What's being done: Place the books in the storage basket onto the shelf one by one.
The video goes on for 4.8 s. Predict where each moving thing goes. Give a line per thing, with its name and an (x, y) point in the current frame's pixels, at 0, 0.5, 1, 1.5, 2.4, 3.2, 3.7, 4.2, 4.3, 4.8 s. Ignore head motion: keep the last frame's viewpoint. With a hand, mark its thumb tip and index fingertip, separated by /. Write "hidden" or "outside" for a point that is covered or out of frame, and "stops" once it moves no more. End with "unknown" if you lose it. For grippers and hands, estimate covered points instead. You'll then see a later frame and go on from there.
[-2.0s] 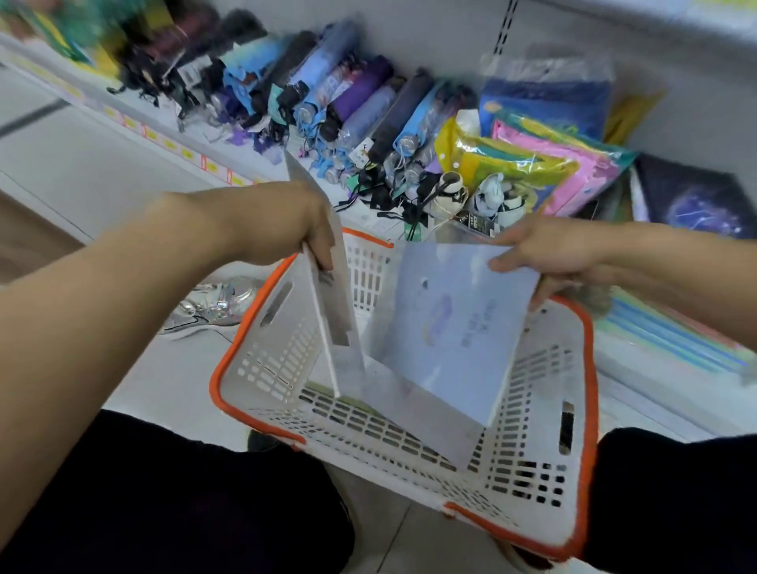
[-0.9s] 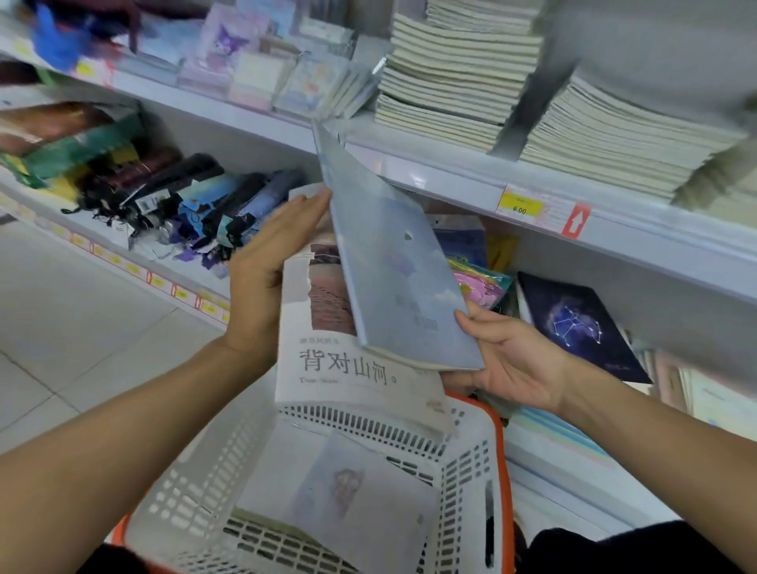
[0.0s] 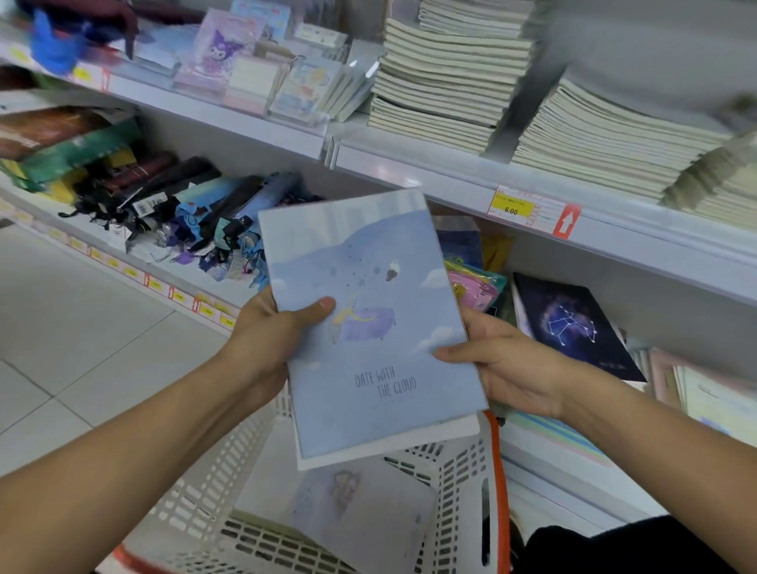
white book with Chinese title: (390, 443) (456, 360) (672, 117) (649, 115) hidden hidden hidden hidden hidden hidden
blue cloud-cover notebook: (369, 322) (443, 208) (705, 72) (678, 78) hidden hidden hidden hidden hidden hidden
pale lavender illustrated notebook: (361, 507) (361, 507) (361, 507) (361, 507) (361, 507) (353, 506) (265, 432) (218, 420) (220, 419) (251, 431)
white notebook with green spine: (266, 491) (266, 491) (266, 491) (266, 491) (266, 491) (266, 491) (266, 491) (300, 485) (302, 487) (328, 398)
left hand: (331, 303)/(330, 280) (393, 189)/(387, 156) (618, 75)/(618, 68) (630, 104)/(602, 90) (389, 367)/(373, 372) (280, 443)/(254, 433) (258, 402)/(256, 418) (226, 385)/(210, 398) (231, 379)/(217, 392) (266, 383)/(272, 400)
right hand: (434, 356)/(411, 312) (510, 253)/(487, 227) outside/(756, 83) (675, 120)/(725, 120) (404, 337)/(421, 348) (368, 497)/(381, 488) (298, 427)/(300, 436) (345, 508)/(373, 448) (347, 496)/(369, 462) (378, 371)/(392, 370)

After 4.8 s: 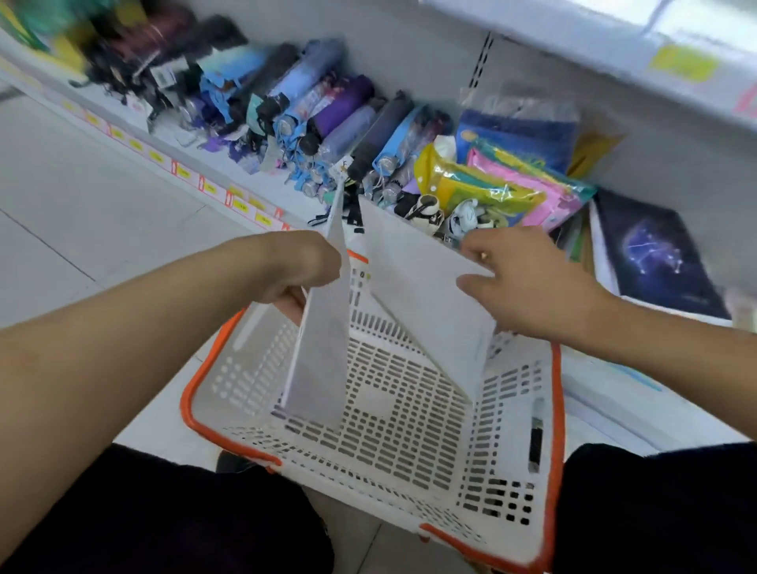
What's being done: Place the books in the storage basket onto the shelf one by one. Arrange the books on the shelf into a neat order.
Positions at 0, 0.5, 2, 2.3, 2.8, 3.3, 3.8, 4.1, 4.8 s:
pale lavender illustrated notebook: (323, 325) (390, 95) hidden hidden hidden hidden hidden hidden hidden
white notebook with green spine: (428, 296) (484, 197) outside outside outside outside outside outside outside
left hand: (330, 278)/(338, 297) (384, 147)/(425, 158) outside outside outside outside outside outside outside
right hand: (463, 275)/(481, 276) (615, 223)/(604, 195) outside outside outside outside outside outside outside

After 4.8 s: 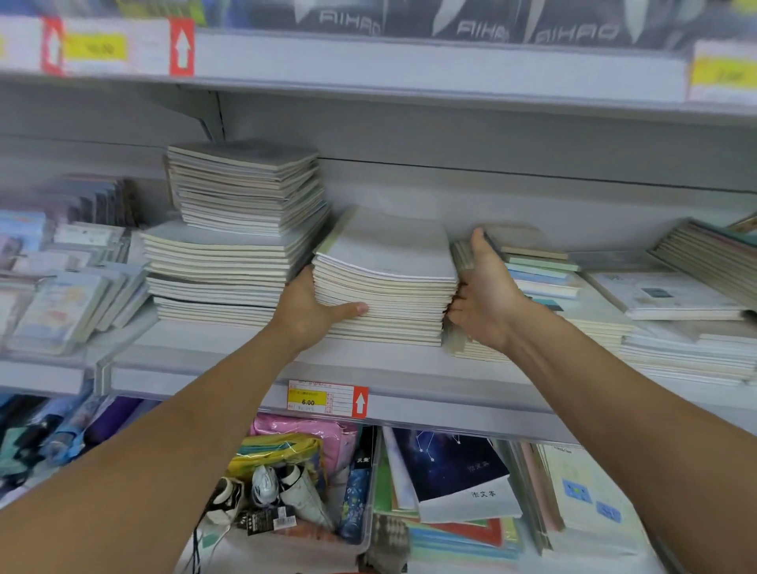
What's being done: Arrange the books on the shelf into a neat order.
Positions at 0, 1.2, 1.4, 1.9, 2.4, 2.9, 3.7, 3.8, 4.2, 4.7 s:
white notebook with green spine: (387, 243) (387, 244) (386, 244) (385, 244) (388, 247) (388, 248) (341, 241) stops
stack of large notebooks: (384, 299) (382, 300) (381, 301) (379, 301) (381, 301) (380, 300) (340, 294) stops
left hand: (368, 309)/(342, 276) (358, 271)/(335, 244) (353, 267)/(331, 251) (352, 333)/(333, 305) (334, 330)/(312, 324) (332, 336)/(305, 329) (163, 283)/(126, 266) (168, 277)/(145, 264) (173, 268)/(176, 263) (173, 248)/(168, 251)
right hand: (471, 233)/(431, 262) (409, 296)/(415, 275) (407, 295)/(422, 278) (435, 273)/(416, 289) (435, 344)/(424, 333) (431, 338)/(443, 332) (230, 294)/(291, 262) (246, 284)/(305, 263) (277, 259)/(290, 260) (275, 249)/(307, 242)

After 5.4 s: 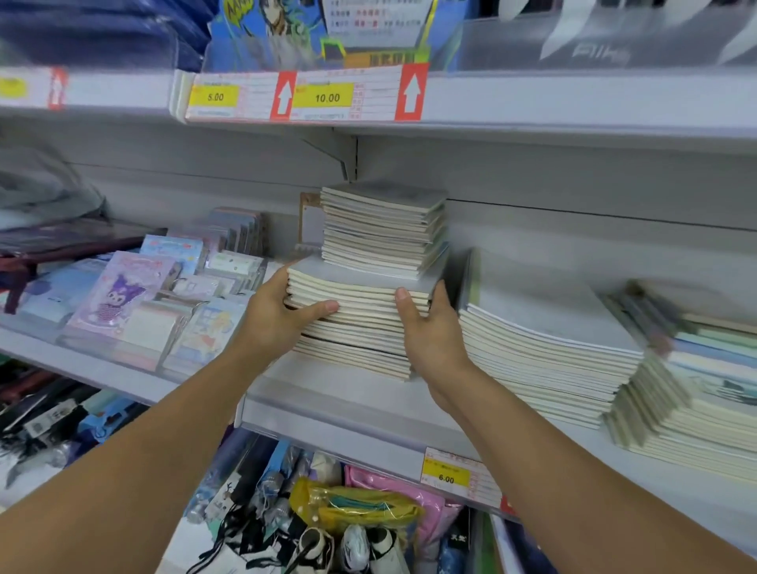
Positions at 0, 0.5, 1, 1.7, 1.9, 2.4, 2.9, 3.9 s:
left hand: (335, 305)/(320, 274) (387, 270)/(347, 233) (382, 259)/(344, 231) (360, 265)/(353, 239) (361, 264)/(348, 237) (356, 267)/(348, 238) (345, 258)/(345, 241) (360, 236)/(339, 252)
right hand: (402, 282)/(442, 275) (389, 281)/(406, 256) (419, 292)/(412, 251) (393, 261)/(402, 246) (393, 265)/(404, 256) (405, 275)/(414, 260) (404, 274)/(420, 245) (419, 262)/(415, 257)

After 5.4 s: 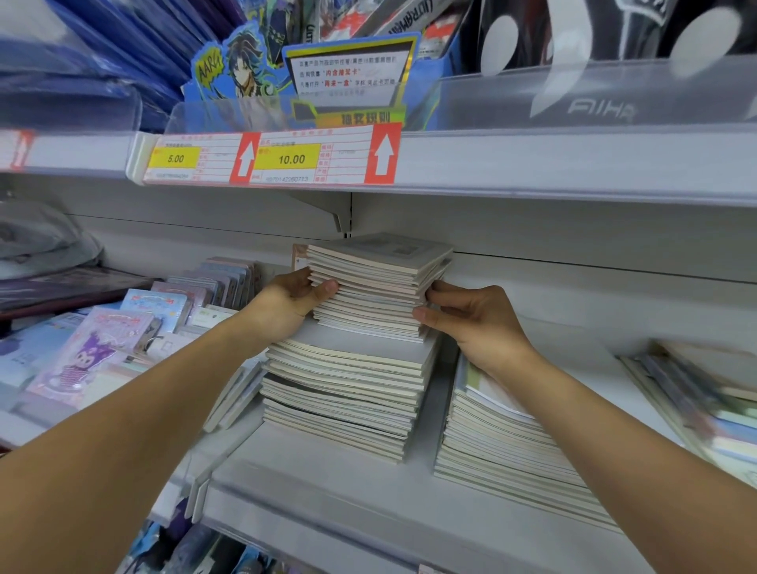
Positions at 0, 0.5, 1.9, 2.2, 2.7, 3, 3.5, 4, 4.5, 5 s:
left hand: (334, 283)/(337, 279) (352, 282)/(334, 274) (357, 286)/(350, 275) (352, 284)/(347, 272) (355, 269)/(353, 267) (355, 267)/(351, 263) (347, 251)/(341, 235) (350, 257)/(341, 235) (351, 266)/(346, 242) (370, 292)/(356, 267)
right hand: (415, 317)/(420, 293) (413, 295)/(420, 301) (416, 300)/(417, 290) (416, 304)/(413, 281) (418, 292)/(427, 266) (421, 289)/(424, 269) (426, 281)/(438, 249) (417, 270)/(429, 249) (410, 269)/(437, 243) (395, 306)/(409, 279)

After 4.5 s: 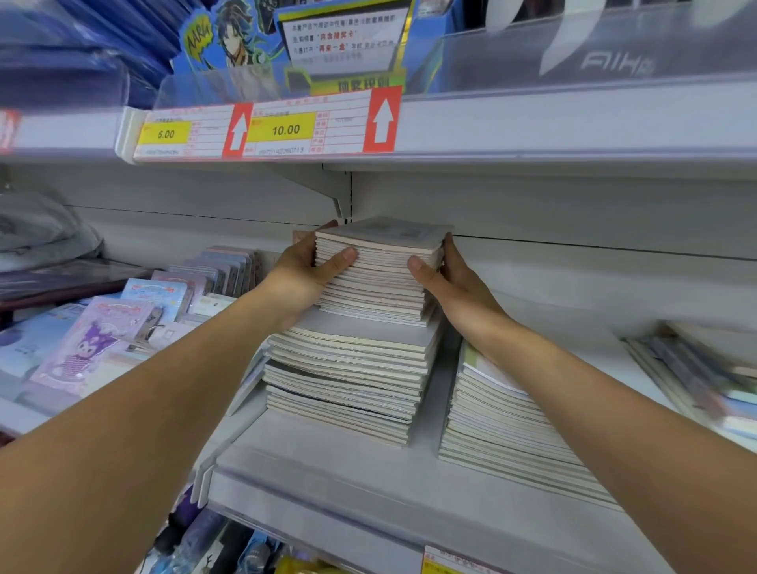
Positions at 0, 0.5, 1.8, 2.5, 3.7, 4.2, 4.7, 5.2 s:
left hand: (351, 250)/(346, 226) (371, 275)/(357, 250) (360, 306)/(340, 262) (349, 312)/(343, 275) (333, 236)/(363, 247) (301, 207)/(349, 246) (289, 193)/(337, 229) (364, 260)/(331, 215)
right hand: (412, 250)/(440, 225) (398, 288)/(411, 262) (389, 306)/(401, 280) (401, 326)/(415, 293) (470, 212)/(411, 273) (470, 206)/(399, 248) (487, 185)/(453, 242) (493, 186)/(419, 231)

